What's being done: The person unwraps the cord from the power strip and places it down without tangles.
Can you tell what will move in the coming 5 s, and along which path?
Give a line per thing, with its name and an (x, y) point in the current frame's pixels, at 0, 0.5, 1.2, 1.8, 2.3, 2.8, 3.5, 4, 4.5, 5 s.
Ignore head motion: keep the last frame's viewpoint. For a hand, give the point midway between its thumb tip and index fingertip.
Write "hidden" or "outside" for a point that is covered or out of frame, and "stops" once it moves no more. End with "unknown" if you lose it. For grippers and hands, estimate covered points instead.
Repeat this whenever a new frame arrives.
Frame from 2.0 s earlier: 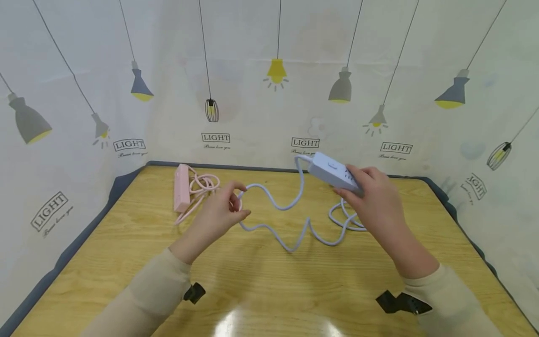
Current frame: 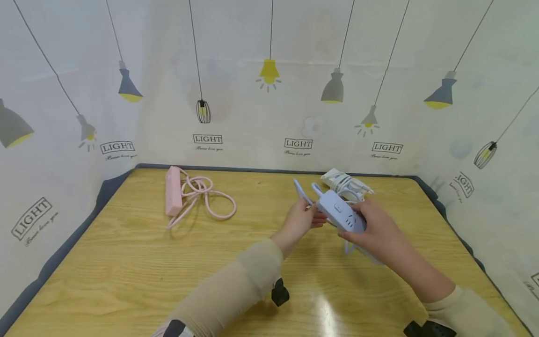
light blue power strip with cord: (348, 219) (350, 219) (349, 230) (345, 229) (341, 226) (335, 225) (324, 204) (311, 189) (292, 183) (279, 187)
left hand: (317, 204) (318, 202) (319, 204) (318, 206) (313, 206) (289, 195) (280, 191) (274, 195) (274, 195) (266, 189)
right hand: (342, 220) (340, 217) (334, 220) (330, 220) (329, 222) (330, 222) (317, 201) (303, 183) (290, 175) (283, 176)

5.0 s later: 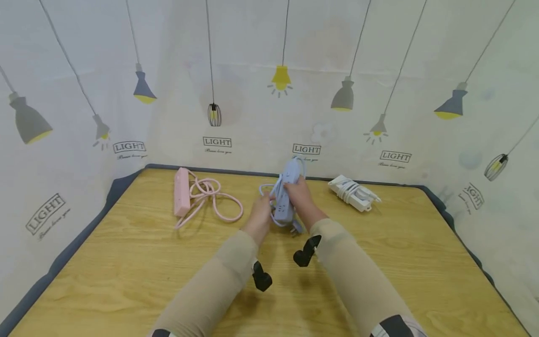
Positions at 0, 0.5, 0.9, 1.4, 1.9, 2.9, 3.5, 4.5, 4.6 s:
white power strip with blue sockets and cord: (353, 193) (353, 193) (353, 193) (353, 193) (353, 193) (352, 193) (350, 204) (337, 214) (336, 213)
left hand: (274, 193) (275, 187) (273, 187) (269, 185) (280, 182) (315, 205) (326, 209) (310, 199) (308, 198)
right hand: (290, 180) (291, 182) (291, 184) (301, 189) (334, 188) (358, 190) (356, 198) (348, 208) (347, 208)

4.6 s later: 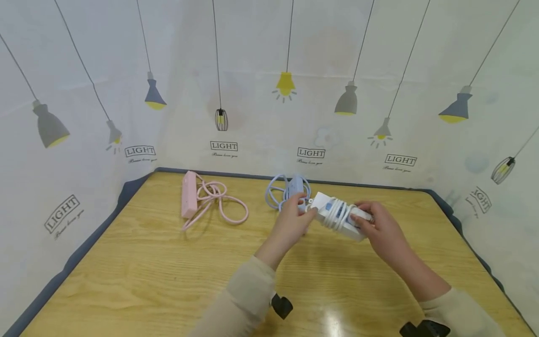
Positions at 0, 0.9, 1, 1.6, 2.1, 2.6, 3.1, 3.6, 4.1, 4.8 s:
white power strip with blue sockets and cord: (339, 214) (311, 201) (308, 200) (300, 196) (303, 211) (302, 228) stops
left hand: (312, 200) (309, 198) (308, 196) (299, 190) (297, 201) (307, 229) (311, 227) (314, 231) (319, 228) (317, 226)
right hand: (350, 211) (326, 204) (324, 204) (320, 199) (319, 209) (314, 222) (314, 220) (313, 221) (317, 218) (316, 216)

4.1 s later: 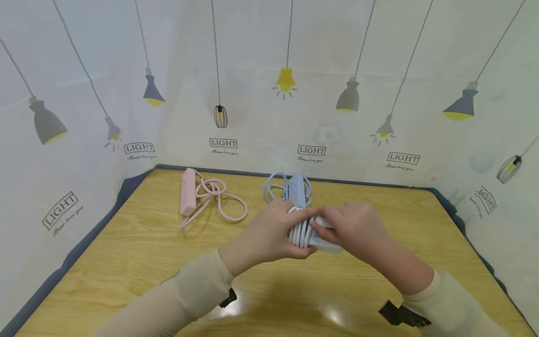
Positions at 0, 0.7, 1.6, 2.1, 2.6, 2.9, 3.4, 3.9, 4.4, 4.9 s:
white power strip with blue sockets and cord: (302, 230) (301, 229) (297, 221) (300, 220) (299, 223) (300, 223) (300, 226) (294, 224) (292, 228) (289, 224)
left hand: (317, 228) (315, 226) (310, 220) (312, 219) (312, 221) (313, 221) (313, 224) (309, 222) (307, 226) (302, 221)
right hand: (315, 218) (313, 216) (312, 213) (318, 211) (320, 213) (321, 212) (321, 215) (318, 210) (319, 208) (325, 203)

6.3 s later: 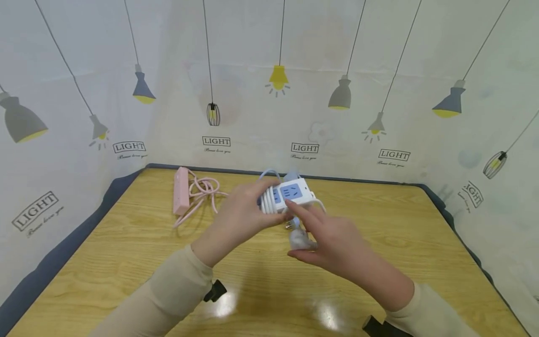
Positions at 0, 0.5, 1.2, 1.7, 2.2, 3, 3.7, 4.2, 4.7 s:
white power strip with blue sockets and cord: (275, 198) (276, 198) (274, 196) (278, 205) (283, 223) (286, 220) (277, 203) (276, 207) (276, 217)
left hand: (286, 197) (286, 199) (285, 196) (285, 205) (291, 222) (294, 221) (282, 206) (282, 208) (280, 217)
right hand: (289, 227) (288, 223) (304, 219) (310, 208) (309, 200) (291, 201) (316, 186) (320, 189) (310, 197)

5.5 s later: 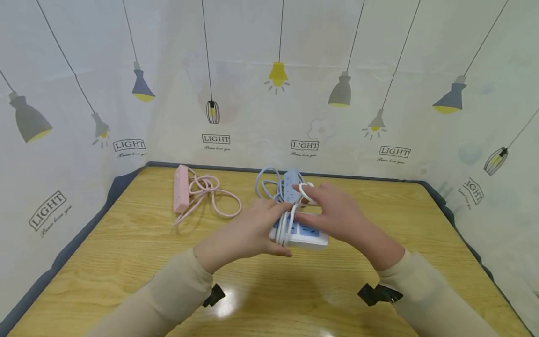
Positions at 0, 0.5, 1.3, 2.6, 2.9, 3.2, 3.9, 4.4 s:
white power strip with blue sockets and cord: (289, 232) (287, 228) (274, 195) (290, 194) (288, 189) (289, 191) (301, 227) (294, 231)
left hand: (292, 227) (289, 222) (276, 200) (287, 197) (287, 195) (286, 194) (294, 221) (289, 225)
right hand: (293, 202) (297, 200) (292, 208) (286, 224) (298, 225) (303, 226) (307, 203) (324, 181)

